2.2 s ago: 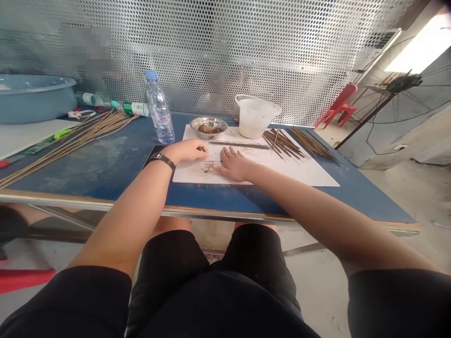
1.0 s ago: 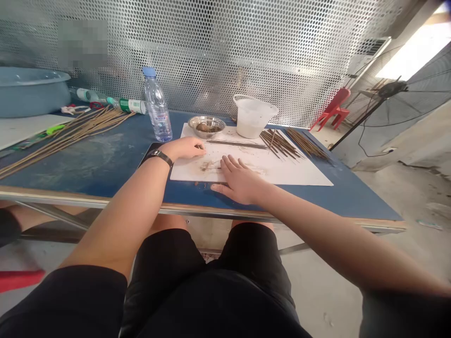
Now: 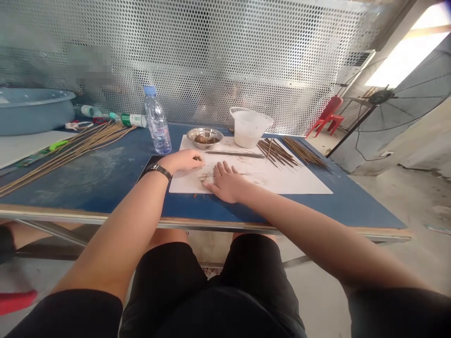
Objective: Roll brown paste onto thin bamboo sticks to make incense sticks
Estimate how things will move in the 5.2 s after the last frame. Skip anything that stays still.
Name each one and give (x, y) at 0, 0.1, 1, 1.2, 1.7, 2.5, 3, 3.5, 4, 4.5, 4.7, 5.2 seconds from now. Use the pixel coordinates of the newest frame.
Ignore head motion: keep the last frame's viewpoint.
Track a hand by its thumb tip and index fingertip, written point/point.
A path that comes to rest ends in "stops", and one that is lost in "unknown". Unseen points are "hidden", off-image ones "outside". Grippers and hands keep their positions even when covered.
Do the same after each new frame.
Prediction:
thin bamboo stick coated in brown paste: (229, 175) (221, 175) (223, 177) (223, 178) (225, 176) (228, 178) (228, 180) (228, 174) (233, 183) (224, 171) (226, 174) (233, 174)
right hand: (201, 183)/(215, 167) (200, 173)/(213, 160) (200, 173)/(213, 159) (203, 183)/(216, 165) (203, 177)/(217, 163) (209, 186)/(222, 169) (213, 190)/(221, 171) (207, 173)/(219, 160) (217, 201)/(225, 176) (208, 167)/(220, 155) (210, 175)/(220, 161) (207, 186)/(215, 169)

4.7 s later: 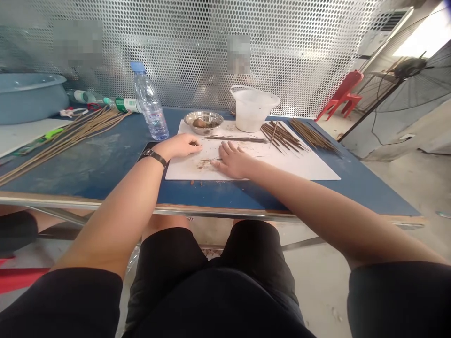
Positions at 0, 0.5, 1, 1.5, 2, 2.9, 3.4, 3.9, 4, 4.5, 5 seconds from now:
thin bamboo stick coated in brown paste: (225, 160) (233, 160) (230, 166) (228, 159) (239, 168) (240, 167) (234, 159) (240, 165) (239, 162) (240, 163) (236, 160)
right hand: (208, 161)/(220, 147) (204, 172)/(214, 155) (210, 182)/(218, 161) (209, 160)/(220, 148) (219, 191)/(223, 166) (220, 186)/(227, 164) (215, 159)/(227, 146) (215, 178)/(223, 159) (214, 168)/(223, 153) (219, 180)/(223, 158) (221, 166)/(225, 151)

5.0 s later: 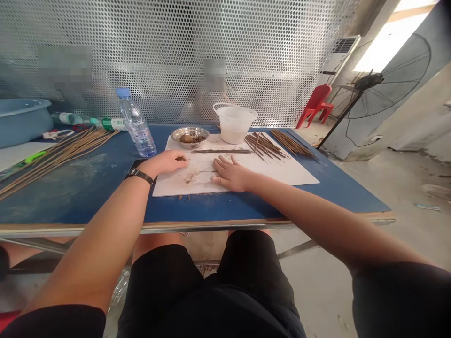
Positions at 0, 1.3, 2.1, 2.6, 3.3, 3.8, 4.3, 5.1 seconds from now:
thin bamboo stick coated in brown paste: (223, 172) (226, 173) (227, 171) (227, 170) (231, 174) (229, 169) (230, 169) (233, 170)
right hand: (208, 179)/(213, 163) (211, 187)/(220, 169) (215, 178)/(222, 163) (215, 177)/(223, 162) (211, 189)/(219, 169) (210, 179)/(219, 163) (210, 174)/(221, 161) (218, 181)/(223, 165)

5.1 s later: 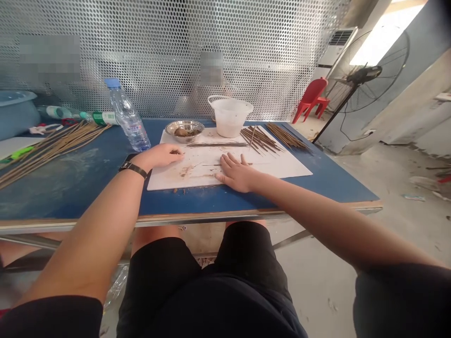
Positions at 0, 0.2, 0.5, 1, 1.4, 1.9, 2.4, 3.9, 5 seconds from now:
thin bamboo stick coated in brown paste: (228, 164) (226, 159) (228, 166) (227, 162) (230, 159) (216, 160) (203, 162) (198, 164) (189, 168)
small lump of brown paste: (175, 151) (175, 152) (175, 152) (176, 152) (175, 153) (176, 151) (176, 152) (233, 158) (234, 147)
left hand: (184, 159)/(181, 161) (185, 159)/(181, 161) (185, 159)/(181, 160) (186, 159)/(181, 161) (186, 159)/(182, 161) (184, 158)/(181, 160) (186, 159)/(181, 161) (183, 159)/(179, 156) (217, 183)/(206, 161)
right hand: (213, 175)/(219, 159) (211, 161)/(218, 149) (218, 177)/(222, 160) (218, 164)/(223, 152) (254, 157)/(251, 155) (244, 159)/(240, 162) (195, 160)/(203, 153) (228, 168)/(229, 168) (225, 152)/(231, 158)

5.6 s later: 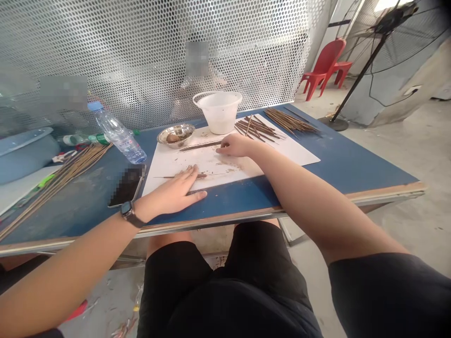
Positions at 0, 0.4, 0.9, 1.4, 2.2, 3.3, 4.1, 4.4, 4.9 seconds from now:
thin bamboo stick coated in brown paste: (183, 177) (186, 169) (184, 179) (189, 169) (185, 178) (189, 167) (191, 166) (189, 174) (193, 169)
left hand: (207, 192)/(199, 166) (210, 174)/(202, 155) (208, 203)/(202, 170) (217, 174)/(205, 152) (198, 204)/(188, 175) (199, 181)/(191, 158) (209, 177)/(198, 156) (210, 198)/(197, 169) (218, 181)/(204, 157)

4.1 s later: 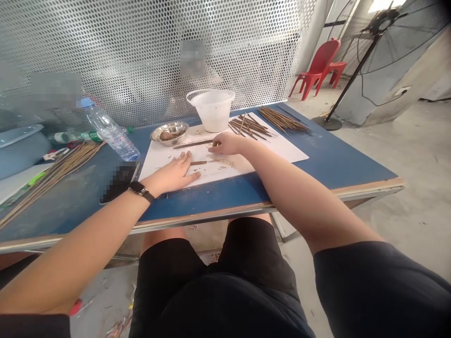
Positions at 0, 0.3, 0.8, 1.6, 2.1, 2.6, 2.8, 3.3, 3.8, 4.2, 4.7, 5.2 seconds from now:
thin bamboo stick coated in brown paste: (184, 164) (182, 172) (186, 167) (186, 169) (186, 173) (190, 166) (190, 165) (188, 174) (192, 166) (191, 175) (196, 164) (193, 173)
left hand: (201, 175)/(191, 154) (201, 195)/(190, 167) (210, 179)/(198, 155) (210, 180)/(198, 158) (209, 199)/(198, 169) (216, 176)/(203, 153) (216, 175)/(204, 152) (214, 203)/(204, 172) (221, 179)/(208, 155) (216, 208)/(208, 176) (223, 173)/(214, 152) (222, 202)/(211, 171)

